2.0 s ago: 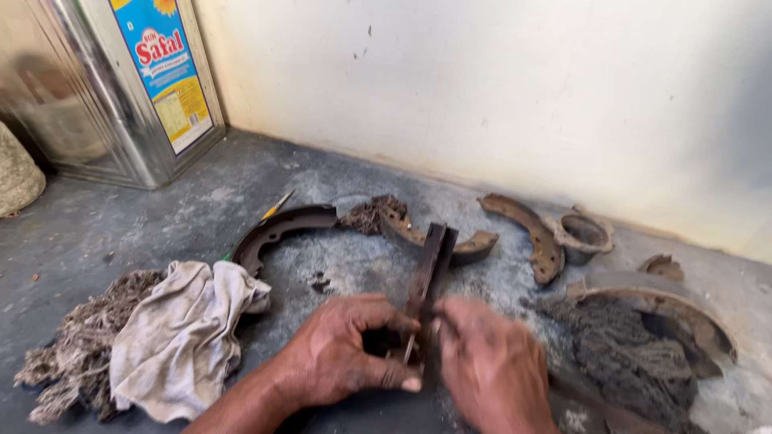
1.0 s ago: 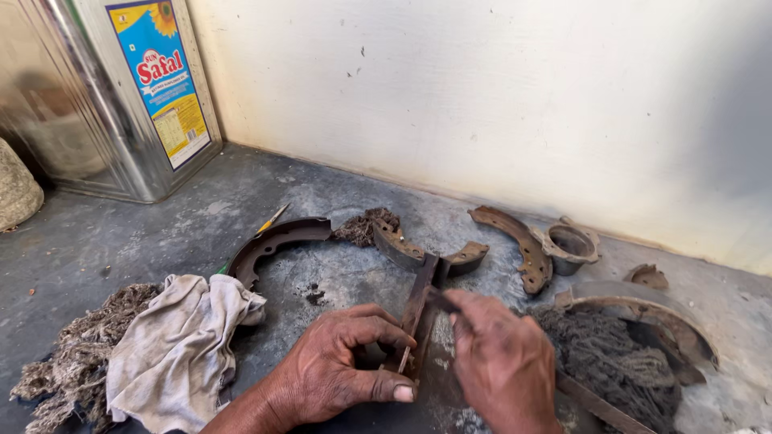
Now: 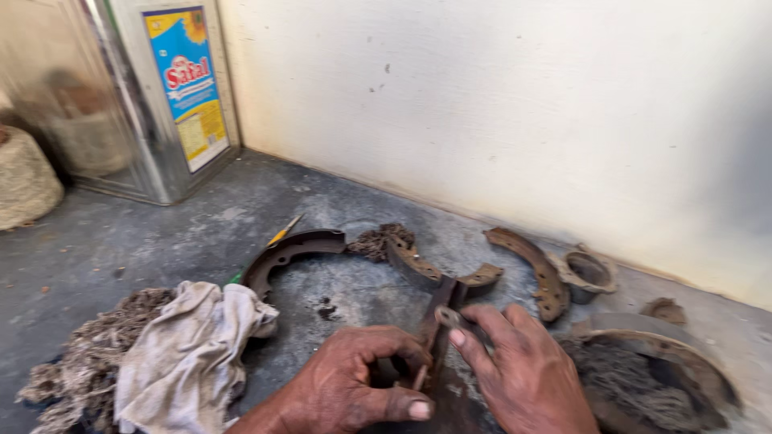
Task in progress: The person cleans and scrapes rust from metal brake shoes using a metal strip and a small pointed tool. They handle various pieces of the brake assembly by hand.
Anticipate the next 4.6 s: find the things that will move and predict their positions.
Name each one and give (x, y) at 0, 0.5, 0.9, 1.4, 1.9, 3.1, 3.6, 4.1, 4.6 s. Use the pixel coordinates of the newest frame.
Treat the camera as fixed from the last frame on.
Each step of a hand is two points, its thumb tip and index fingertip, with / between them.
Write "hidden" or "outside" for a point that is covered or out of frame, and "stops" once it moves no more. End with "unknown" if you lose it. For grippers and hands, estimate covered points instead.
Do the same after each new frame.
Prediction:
long flat metal hacksaw blade: (564, 388) (585, 377) (580, 373) (589, 385) (579, 376) (579, 394) (575, 397) (583, 394) (575, 398)
left hand: (424, 413)/(419, 377) (426, 409)/(423, 374) (429, 406)/(423, 373) (433, 405)/(425, 371) (433, 405)/(425, 372) (435, 400)/(429, 366) stops
right hand: (456, 334)/(468, 316) (475, 325)/(470, 325) (463, 323)/(466, 316) (481, 322)/(479, 322) (464, 345)/(458, 326) (473, 337)/(459, 330) (473, 343)/(461, 345) (480, 344)/(476, 333) (467, 346)/(466, 346)

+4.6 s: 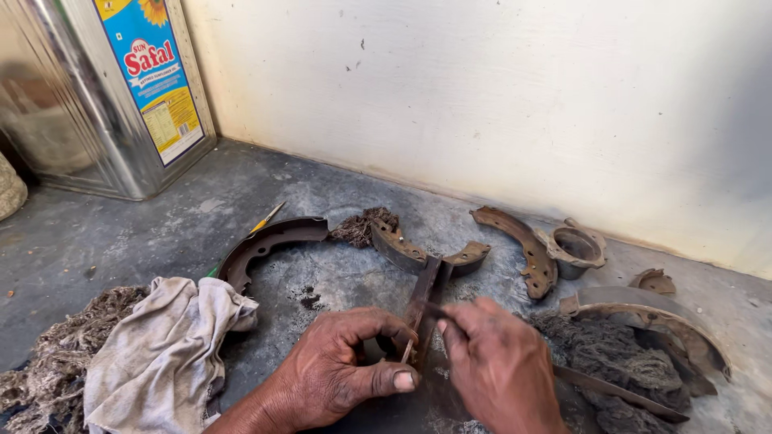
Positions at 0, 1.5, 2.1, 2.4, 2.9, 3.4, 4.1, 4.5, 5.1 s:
long flat metal hacksaw blade: (555, 369) (552, 385) (553, 388) (549, 386) (548, 384) (542, 378) (554, 375) (551, 377) (574, 377)
left hand: (414, 381)/(408, 351) (415, 386)/(413, 355) (418, 380)/(410, 351) (419, 386)/(413, 358) (420, 382)/(411, 353) (419, 380)/(414, 357) (420, 388)/(416, 358) (427, 422)/(419, 366) (410, 378)/(408, 353)
right hand: (448, 325)/(447, 324) (438, 331)/(437, 314) (435, 327)/(426, 308) (432, 332)/(429, 299) (437, 335)/(430, 303) (434, 331)/(426, 294) (449, 333)/(437, 299) (445, 335)/(433, 304) (472, 312)/(468, 296)

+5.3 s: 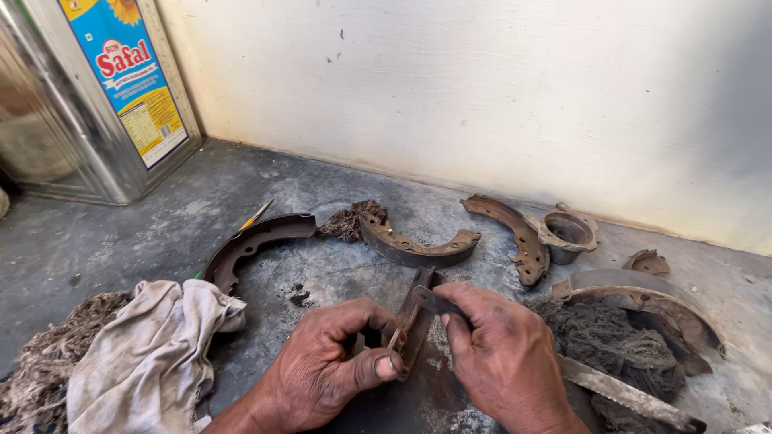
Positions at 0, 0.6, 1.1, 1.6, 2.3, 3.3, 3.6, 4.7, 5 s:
long flat metal hacksaw blade: (558, 365) (562, 377) (566, 376) (565, 378) (560, 367) (617, 239) (544, 243) (479, 182) (485, 183)
left hand: (398, 364)/(394, 344) (393, 351)/(390, 339) (393, 353)/(389, 337) (395, 355)/(390, 340) (392, 355)/(389, 340) (387, 355)/(385, 342) (381, 358)/(381, 343) (387, 364)/(390, 345) (394, 371)/(394, 348)
right hand: (440, 314)/(437, 286) (457, 329)/(440, 318) (456, 334)/(448, 322) (446, 335)/(442, 311) (443, 334)/(444, 299) (621, 208)/(624, 188) (529, 318)/(530, 312) (419, 281)/(420, 271) (424, 281)/(426, 264)

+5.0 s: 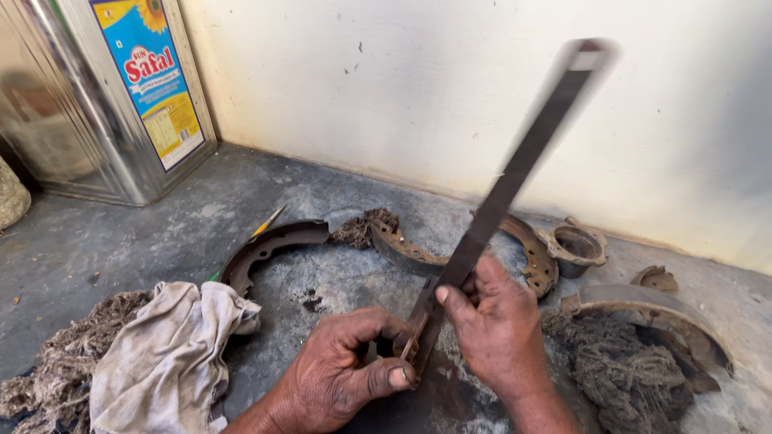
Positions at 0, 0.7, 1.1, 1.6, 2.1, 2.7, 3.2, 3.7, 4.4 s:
long flat metal hacksaw blade: (503, 193) (518, 188) (509, 190) (498, 187) (508, 190) (502, 202) (512, 194) (468, 232) (469, 234)
right hand: (439, 288)/(443, 271) (441, 292)/(445, 269) (441, 285)/(444, 279) (434, 303)/(435, 286) (438, 297)/(437, 282) (442, 289)/(444, 271) (436, 303)/(434, 291) (426, 314)/(426, 293) (424, 318)/(422, 318)

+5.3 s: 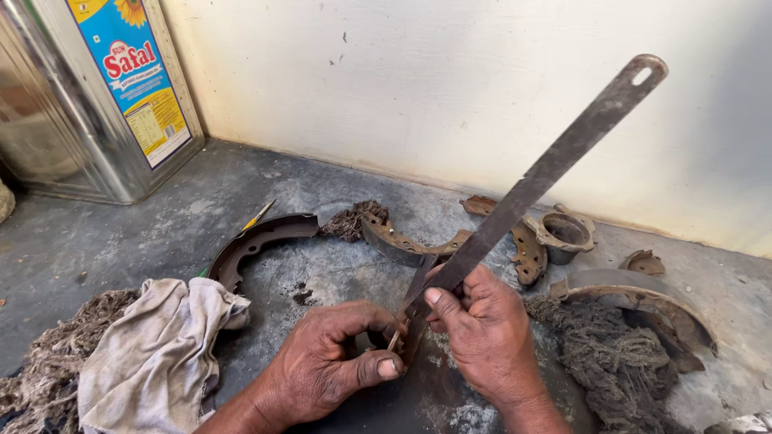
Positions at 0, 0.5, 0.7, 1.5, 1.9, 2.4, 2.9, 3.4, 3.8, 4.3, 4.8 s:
dark rusty curved brake shoe: (411, 323) (412, 313) (413, 314) (409, 329) (407, 318) (408, 313) (409, 305) (412, 298) (411, 309) (407, 307) (393, 312)
long flat metal hacksaw blade: (526, 192) (536, 203) (529, 202) (484, 185) (494, 188) (485, 175) (483, 182) (496, 196) (486, 179) (485, 187) (562, 189)
left hand: (397, 367)/(394, 342) (400, 360)/(397, 334) (399, 362)/(397, 335) (404, 384)/(382, 361) (405, 388)/(388, 359) (405, 382)/(387, 358) (404, 389)/(378, 367) (407, 391)/(375, 369) (407, 397)/(374, 374) (400, 395)/(370, 368) (355, 319)/(346, 325)
right hand: (430, 293)/(430, 283) (435, 286)/(438, 285) (436, 284)/(438, 284) (413, 298)/(410, 291) (419, 298)/(417, 294) (415, 296)/(412, 295) (416, 302)/(412, 299) (424, 295)/(422, 293) (419, 290)/(417, 286) (415, 298)/(411, 286) (451, 276)/(454, 277)

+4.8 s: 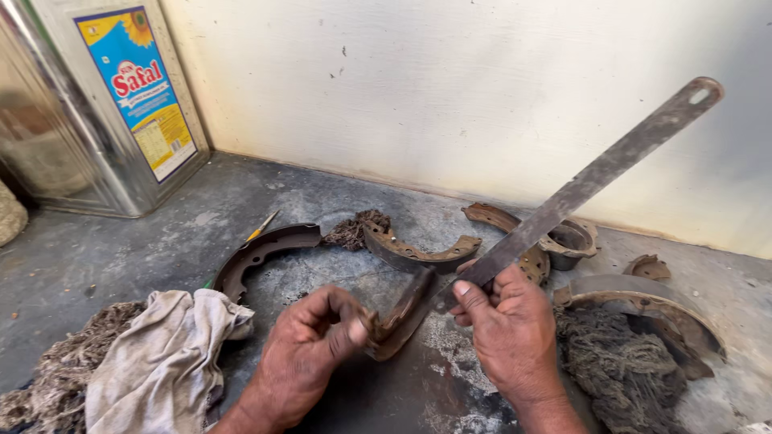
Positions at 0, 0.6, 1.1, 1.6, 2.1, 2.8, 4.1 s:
dark rusty curved brake shoe: (403, 321) (374, 334) (375, 338) (378, 339) (379, 338) (379, 337) (367, 341)
long flat metal hacksaw blade: (572, 197) (544, 211) (513, 219) (524, 212) (520, 201) (529, 212) (492, 213)
left hand: (364, 327)/(356, 333) (318, 280)/(354, 297) (324, 275)/(367, 304) (330, 281)/(368, 306) (333, 280)/(369, 307) (332, 282)/(371, 310) (324, 282)/(362, 309)
right hand: (460, 283)/(463, 284) (428, 295)/(438, 288) (420, 290)/(432, 285) (424, 292)/(433, 290) (426, 290)/(435, 290) (432, 291)/(442, 291) (405, 288)/(413, 280)

